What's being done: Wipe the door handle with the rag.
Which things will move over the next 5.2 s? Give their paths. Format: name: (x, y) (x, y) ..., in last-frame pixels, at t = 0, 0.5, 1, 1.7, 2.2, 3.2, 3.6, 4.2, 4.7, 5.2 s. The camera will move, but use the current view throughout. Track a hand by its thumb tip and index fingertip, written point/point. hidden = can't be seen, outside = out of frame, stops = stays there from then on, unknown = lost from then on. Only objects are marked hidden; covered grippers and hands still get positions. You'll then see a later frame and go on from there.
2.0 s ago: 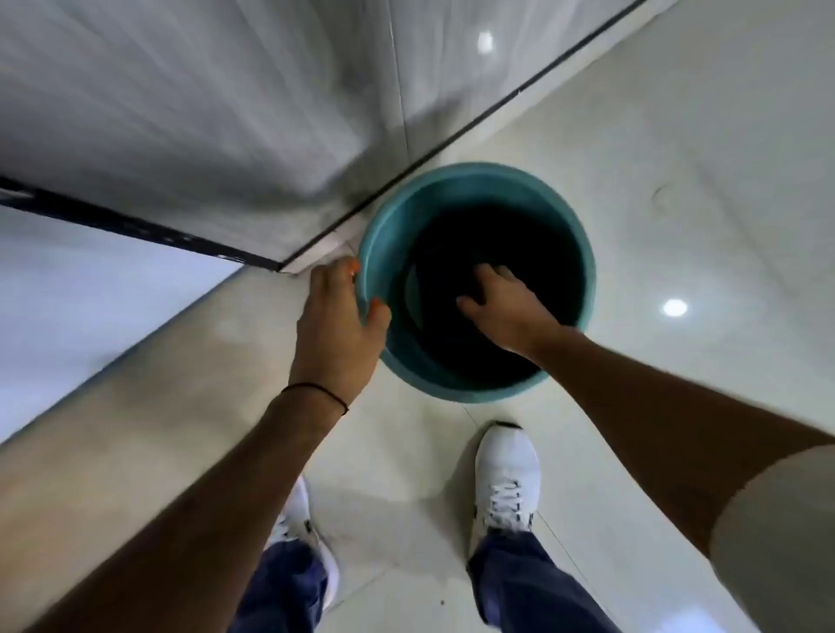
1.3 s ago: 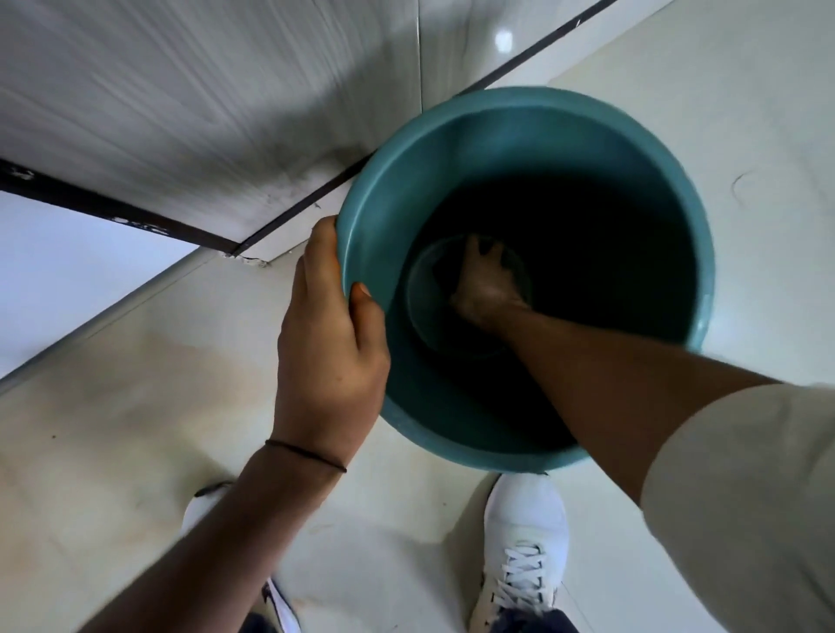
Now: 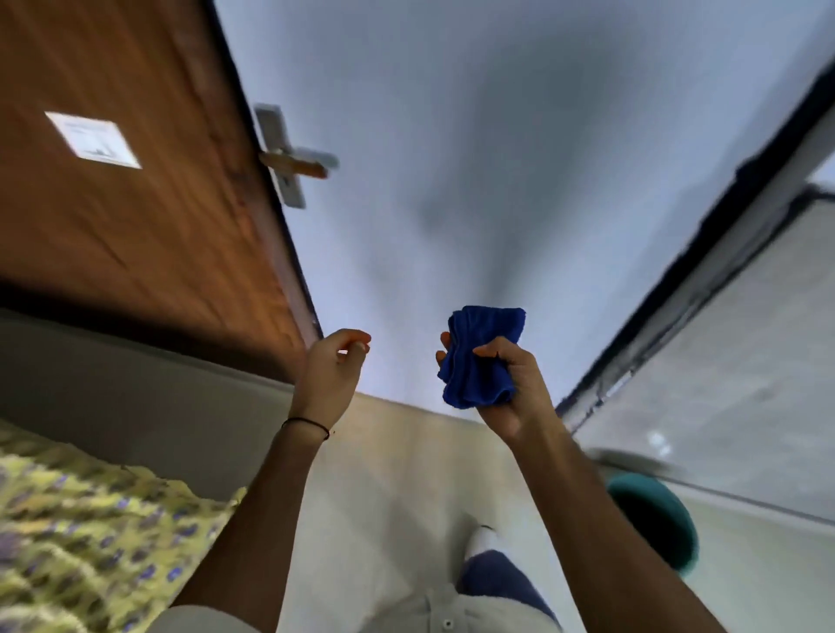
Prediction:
blue rag: (480, 355) (385, 198) (324, 148) (310, 178) (306, 177) (301, 174) (292, 169) (299, 169) (310, 172) (303, 171)
left hand: (357, 345)/(373, 341) (285, 222)/(287, 219) (244, 165)/(197, 142) (250, 150)/(201, 130) (251, 149)/(202, 129) (246, 151)/(196, 127) stops
right hand: (474, 356)/(458, 330) (384, 200)/(379, 184) (325, 160)/(322, 135) (304, 186)/(300, 162) (298, 183)/(291, 158) (301, 189)/(279, 163) (283, 175)/(269, 164) (297, 180)/(278, 162) (314, 180)/(303, 162) (290, 160)/(292, 173)

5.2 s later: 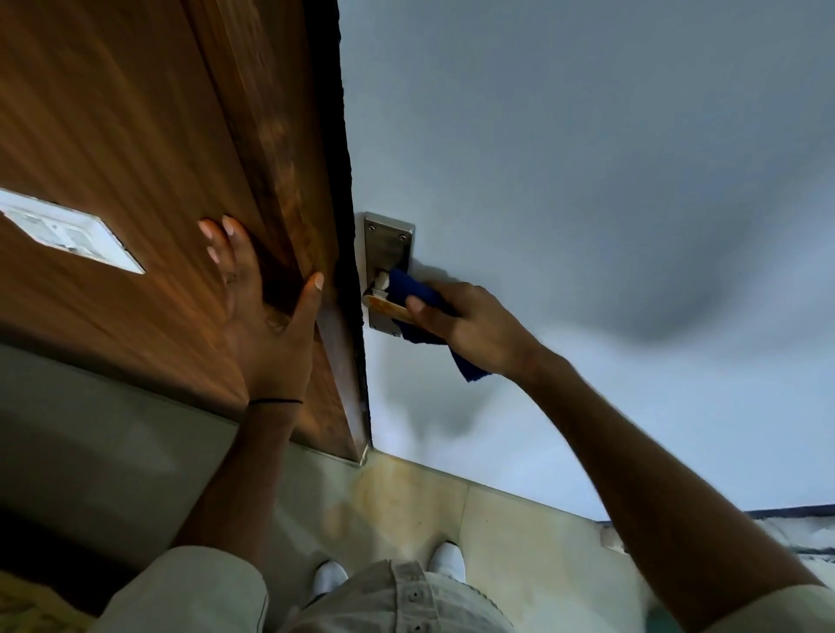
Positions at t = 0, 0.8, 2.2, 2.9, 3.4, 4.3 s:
blue rag: (428, 317) (417, 313) (375, 426) (402, 349) (445, 363) (410, 332)
left hand: (316, 274)/(226, 233) (318, 271)/(230, 227) (366, 401)/(386, 402) (370, 331)/(368, 317) (428, 351)/(424, 340) (398, 331)/(410, 341)
right hand: (407, 301)/(404, 315) (395, 293)/(396, 305) (380, 396)/(379, 384) (474, 308)/(474, 323) (467, 317)/(464, 326) (472, 316)/(473, 328)

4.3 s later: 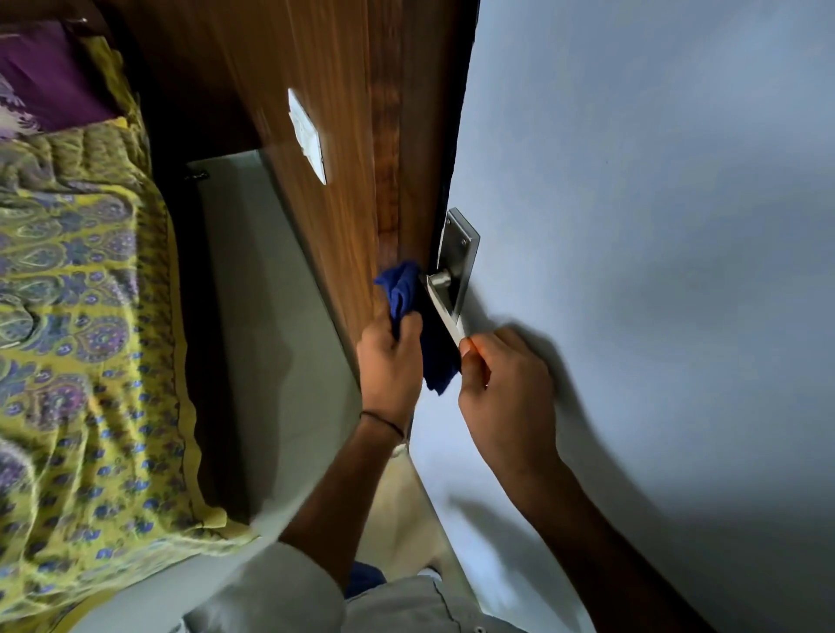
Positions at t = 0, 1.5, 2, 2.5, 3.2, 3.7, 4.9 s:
blue rag: (420, 326) (434, 337) (449, 356) (425, 323) (412, 302) (436, 282) (447, 287)
left hand: (411, 319)/(414, 333) (433, 347)/(446, 357) (445, 366)/(463, 377) (416, 321)/(425, 332) (396, 289)/(406, 282) (424, 296)/(428, 257) (439, 299)/(438, 262)
right hand: (478, 353)/(471, 364) (509, 386)/(480, 379) (507, 383)/(485, 379) (505, 378)/(483, 378) (488, 377)/(487, 378) (490, 378)/(492, 382) (500, 384)/(479, 379)

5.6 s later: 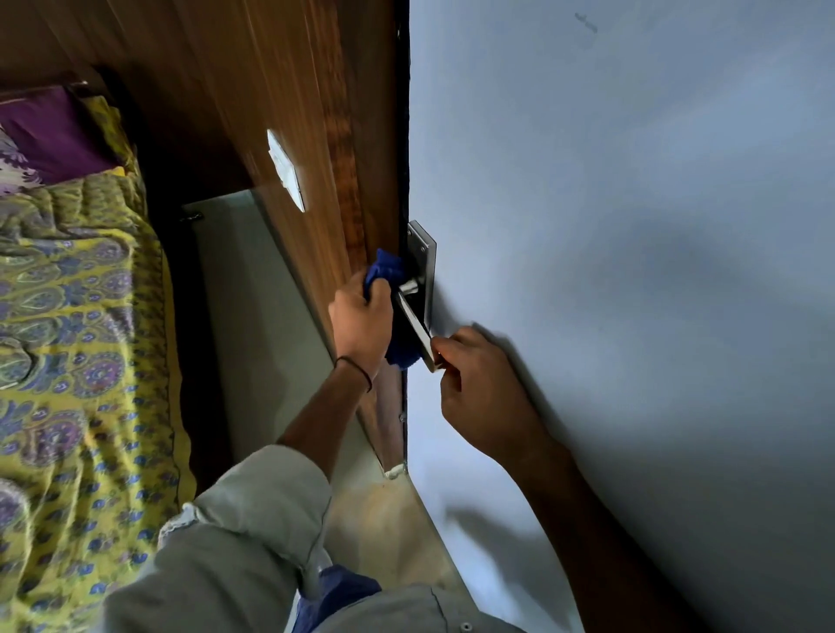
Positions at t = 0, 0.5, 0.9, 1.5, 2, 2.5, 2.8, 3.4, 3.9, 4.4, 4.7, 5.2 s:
blue rag: (393, 307) (397, 334) (411, 352) (423, 370) (381, 324) (394, 297) (383, 296) (340, 346) (446, 316) (433, 364) (395, 305) (417, 392)
left hand: (374, 288)/(390, 295) (383, 323)/(387, 322) (390, 340)/(408, 329) (396, 338)/(418, 335) (365, 313)/(375, 298) (392, 319)/(407, 290) (370, 310)/(384, 272) (332, 329)/(377, 334) (355, 270)/(374, 264) (395, 278)/(398, 277) (389, 288)/(395, 275) (392, 278)/(396, 277)
right hand: (457, 371)/(441, 372) (460, 376)/(444, 374) (460, 378)/(433, 359) (478, 365)/(454, 334) (438, 352)/(425, 346) (439, 356)/(428, 356) (434, 350)/(427, 349) (302, 365)/(360, 320) (453, 341)/(445, 294) (443, 374)/(428, 337) (402, 324)/(400, 288) (423, 396)/(419, 365)

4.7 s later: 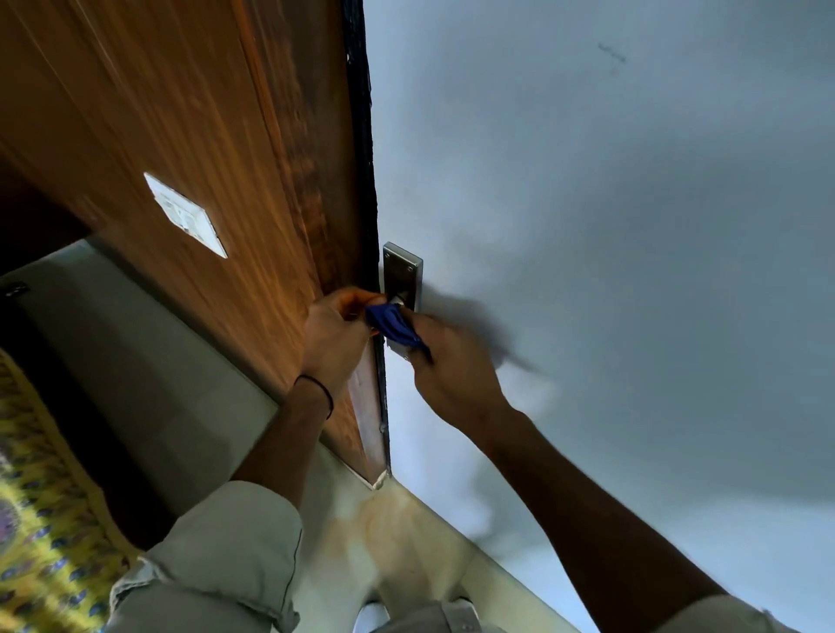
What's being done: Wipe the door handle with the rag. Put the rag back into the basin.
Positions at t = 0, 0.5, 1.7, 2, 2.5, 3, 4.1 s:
blue rag: (398, 329) (450, 404) (494, 594) outside outside outside outside
left hand: (377, 312)/(385, 299) (379, 302)/(386, 300) (407, 484)/(418, 481) outside outside outside outside
right hand: (413, 345)/(396, 310) (459, 405)/(439, 378) (507, 581)/(509, 559) outside outside outside outside

